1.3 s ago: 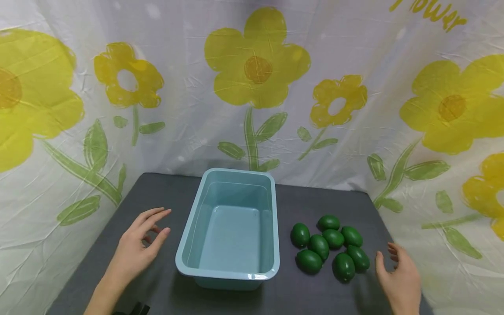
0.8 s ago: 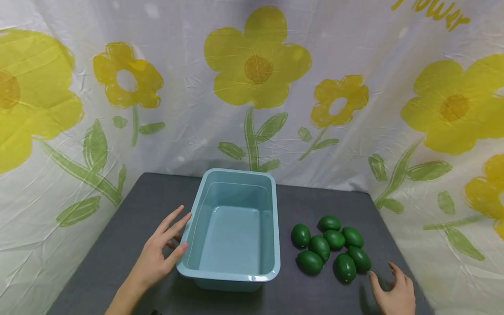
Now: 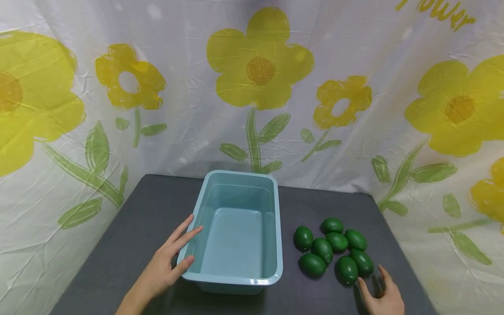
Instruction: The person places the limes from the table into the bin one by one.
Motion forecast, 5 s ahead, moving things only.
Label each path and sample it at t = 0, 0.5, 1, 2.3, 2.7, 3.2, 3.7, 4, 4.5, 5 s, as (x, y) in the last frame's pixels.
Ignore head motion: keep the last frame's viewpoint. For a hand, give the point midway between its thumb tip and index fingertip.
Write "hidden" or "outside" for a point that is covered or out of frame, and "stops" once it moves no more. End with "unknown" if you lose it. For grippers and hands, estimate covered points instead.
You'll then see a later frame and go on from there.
green lime: (361, 262) (361, 262) (361, 262) (366, 240) (351, 229) (337, 216) (313, 203) (296, 199) (277, 196) (218, 252)
right hand: (365, 272) (363, 271) (360, 265) (362, 240) (346, 229) (332, 217) (308, 205) (291, 201) (273, 198) (266, 200)

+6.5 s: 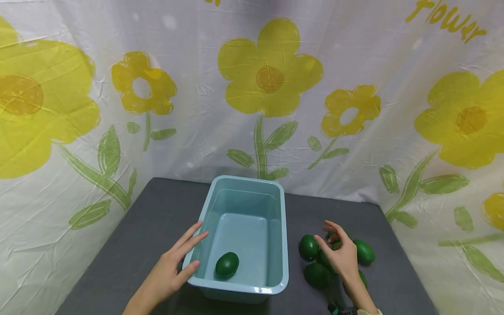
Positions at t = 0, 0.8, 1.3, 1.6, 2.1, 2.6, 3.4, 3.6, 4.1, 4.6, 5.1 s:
green lime: (309, 247) (309, 247) (307, 246) (306, 244) (312, 233) (321, 217) (327, 202) (327, 198) (310, 196) (289, 195) (267, 219)
right hand: (315, 229) (305, 247) (300, 244) (299, 242) (304, 230) (314, 214) (325, 199) (323, 196) (307, 193) (287, 193) (273, 200)

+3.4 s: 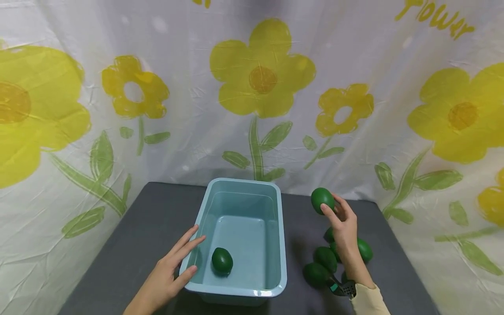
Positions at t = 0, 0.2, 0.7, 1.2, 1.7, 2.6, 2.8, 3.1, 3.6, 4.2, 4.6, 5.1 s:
green lime: (323, 201) (322, 198) (305, 196) (285, 196) (263, 221) (234, 276) stops
right hand: (321, 199) (320, 195) (303, 193) (283, 193) (270, 201) (288, 207) (301, 209) (310, 222) (328, 246) (358, 274) (359, 282) (351, 283)

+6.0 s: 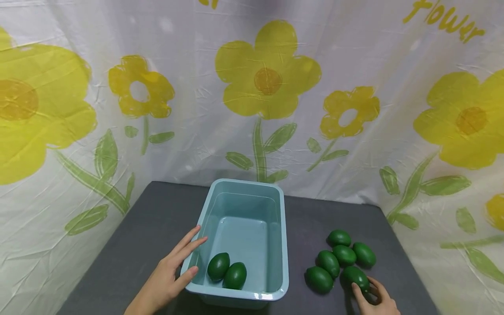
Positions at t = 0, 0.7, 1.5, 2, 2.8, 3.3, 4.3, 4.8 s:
green lime: (355, 279) (353, 249) (321, 217) (302, 207) (277, 207) (262, 234) (249, 257) (249, 257)
right hand: (356, 281) (356, 248) (324, 219) (305, 208) (279, 208) (270, 217) (293, 215) (313, 222)

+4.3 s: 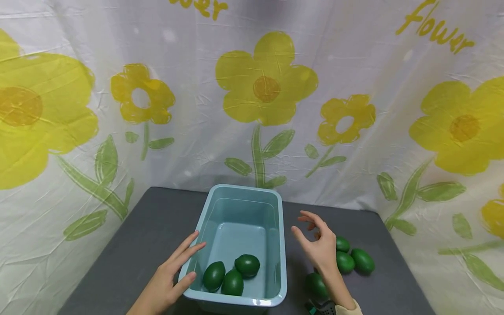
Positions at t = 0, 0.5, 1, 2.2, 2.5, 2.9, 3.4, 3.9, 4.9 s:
green lime: (326, 268) (326, 268) (326, 268) (326, 266) (326, 266) (328, 265) (328, 262) (335, 251) (332, 226)
right hand: (292, 220) (312, 227) (317, 240) (316, 260) (319, 260) (322, 264) (322, 260) (329, 247) (331, 223)

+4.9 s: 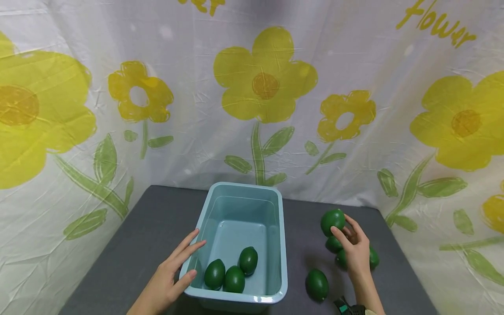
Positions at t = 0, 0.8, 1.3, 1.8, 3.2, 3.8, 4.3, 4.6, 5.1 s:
green lime: (332, 223) (314, 209) (295, 202) (276, 209) (227, 247) stops
right hand: (332, 221) (312, 207) (294, 201) (274, 206) (272, 214) (288, 216) (319, 218) (321, 226) (318, 252)

